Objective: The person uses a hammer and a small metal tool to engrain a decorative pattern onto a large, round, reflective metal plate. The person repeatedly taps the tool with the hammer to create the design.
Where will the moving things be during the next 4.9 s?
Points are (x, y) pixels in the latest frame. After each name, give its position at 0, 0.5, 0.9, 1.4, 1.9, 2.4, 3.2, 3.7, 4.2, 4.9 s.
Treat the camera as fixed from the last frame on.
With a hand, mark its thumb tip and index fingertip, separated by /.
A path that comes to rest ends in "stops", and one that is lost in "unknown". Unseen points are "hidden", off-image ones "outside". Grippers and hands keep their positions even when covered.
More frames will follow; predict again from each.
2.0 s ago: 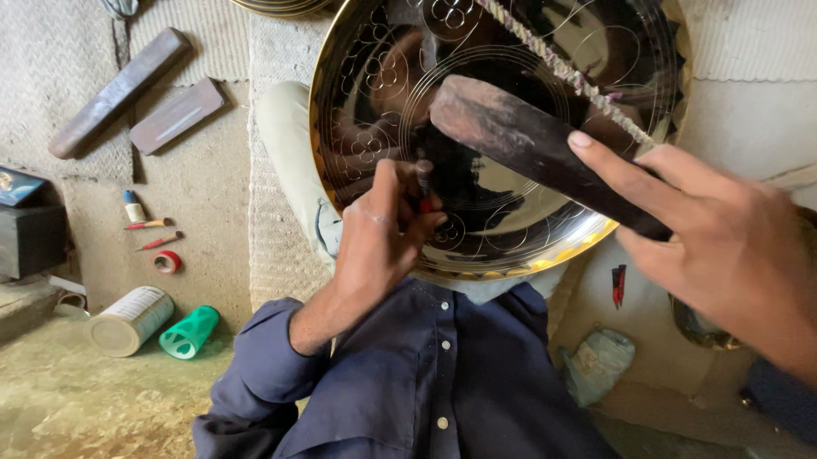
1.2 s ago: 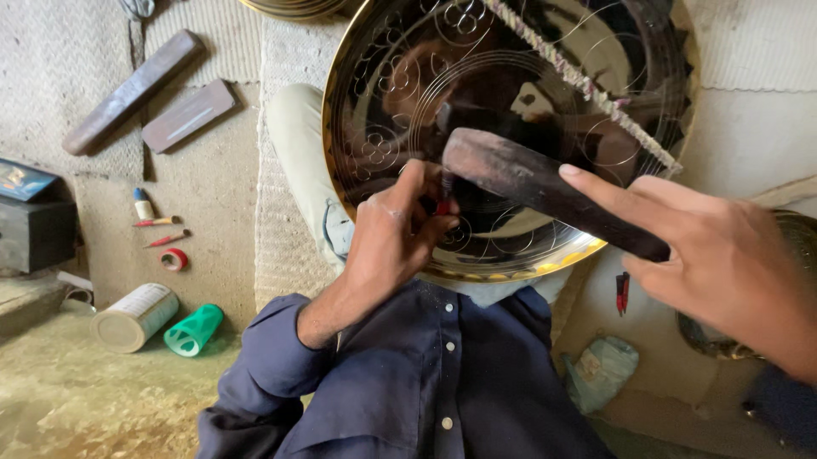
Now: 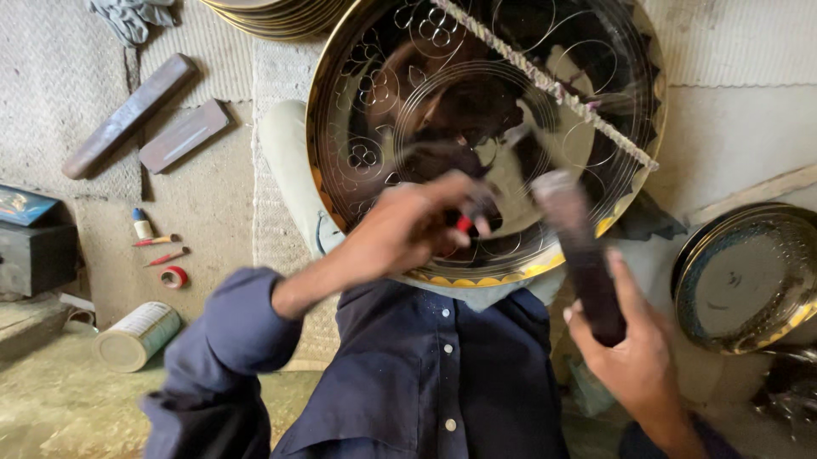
dark wooden mallet bar: (582, 258) (603, 145) (511, 160) (512, 146) (589, 70) (538, 151) (611, 288) (681, 332) (709, 420) (559, 339)
small metal chisel with red band: (466, 219) (431, 203) (413, 214) (408, 216) (410, 218) (438, 213) (495, 260) (504, 252) (506, 276) (497, 301)
left hand: (461, 240)/(489, 200) (432, 227)/(431, 168) (425, 225)/(405, 184) (425, 224)/(391, 187) (427, 224)/(392, 193) (442, 233)/(437, 186) (467, 264)/(532, 245) (490, 268)/(546, 251) (487, 297)/(546, 275) (471, 309)/(534, 320)
right hand: (572, 311)/(612, 248) (595, 243)/(628, 152) (587, 213)/(539, 137) (607, 196)/(540, 122) (597, 187)/(584, 66) (594, 225)/(554, 142) (572, 337)/(618, 288) (570, 371)/(607, 347) (597, 374)/(695, 377) (554, 357)/(579, 355)

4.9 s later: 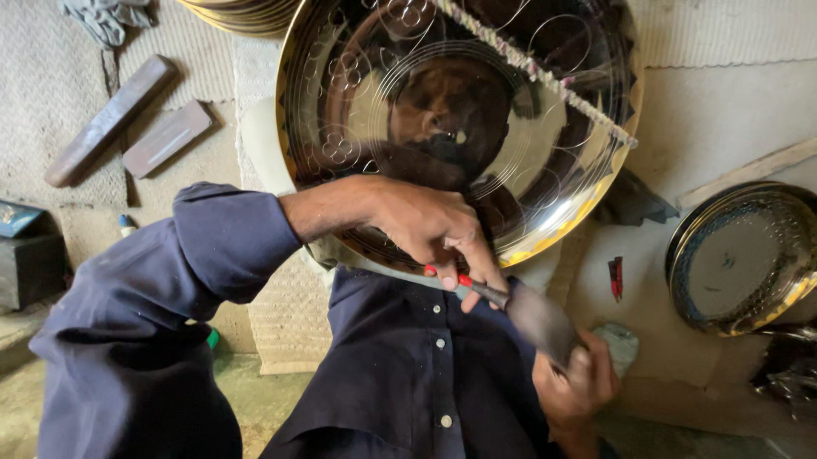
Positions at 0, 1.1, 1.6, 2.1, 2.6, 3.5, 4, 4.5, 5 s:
dark wooden mallet bar: (546, 326) (565, 318) (691, 371) (607, 275) (626, 162) (552, 192) (607, 230) (595, 215) (554, 182)
small metal chisel with red band: (472, 284) (483, 271) (482, 259) (440, 195) (425, 197) (446, 204) (477, 236) (448, 200) (449, 198)
left hand: (447, 295)/(511, 301) (462, 283)/(524, 277) (461, 271)/(517, 254) (449, 215)/(452, 166) (435, 218)/(419, 165) (441, 227)/(449, 175) (452, 243)/(505, 205) (447, 217)/(449, 163) (451, 219)/(450, 166)
right hand: (544, 346)/(567, 341) (556, 336)/(589, 329) (591, 341)/(699, 354) (558, 309)/(625, 275) (624, 233)/(676, 165) (607, 254)/(585, 176) (589, 297)/(623, 221) (604, 271)/(639, 214) (612, 243)/(600, 155)

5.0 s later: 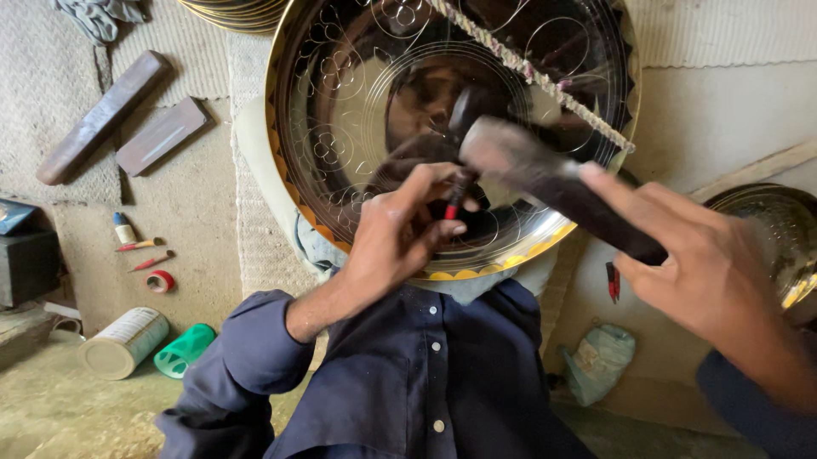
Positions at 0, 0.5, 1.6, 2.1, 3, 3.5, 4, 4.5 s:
dark wooden mallet bar: (562, 189) (624, 251) (582, 299) (576, 296) (677, 267) (574, 219) (571, 122) (544, 162)
small metal chisel with red band: (454, 204) (492, 245) (500, 249) (497, 263) (486, 234) (425, 201) (422, 201) (447, 203)
left hand: (456, 225)/(457, 172) (456, 252)/(525, 221) (480, 262)/(545, 253) (478, 271)/(541, 262) (451, 238)/(520, 216) (439, 215)/(422, 169) (436, 215)/(416, 172) (446, 218)/(448, 170)
right hand: (618, 252)/(610, 164) (593, 315)/(630, 259) (563, 329)/(610, 309) (579, 329)/(647, 315) (594, 302)/(694, 267) (590, 271)/(609, 208) (613, 218)/(601, 157) (628, 227)/(591, 137)

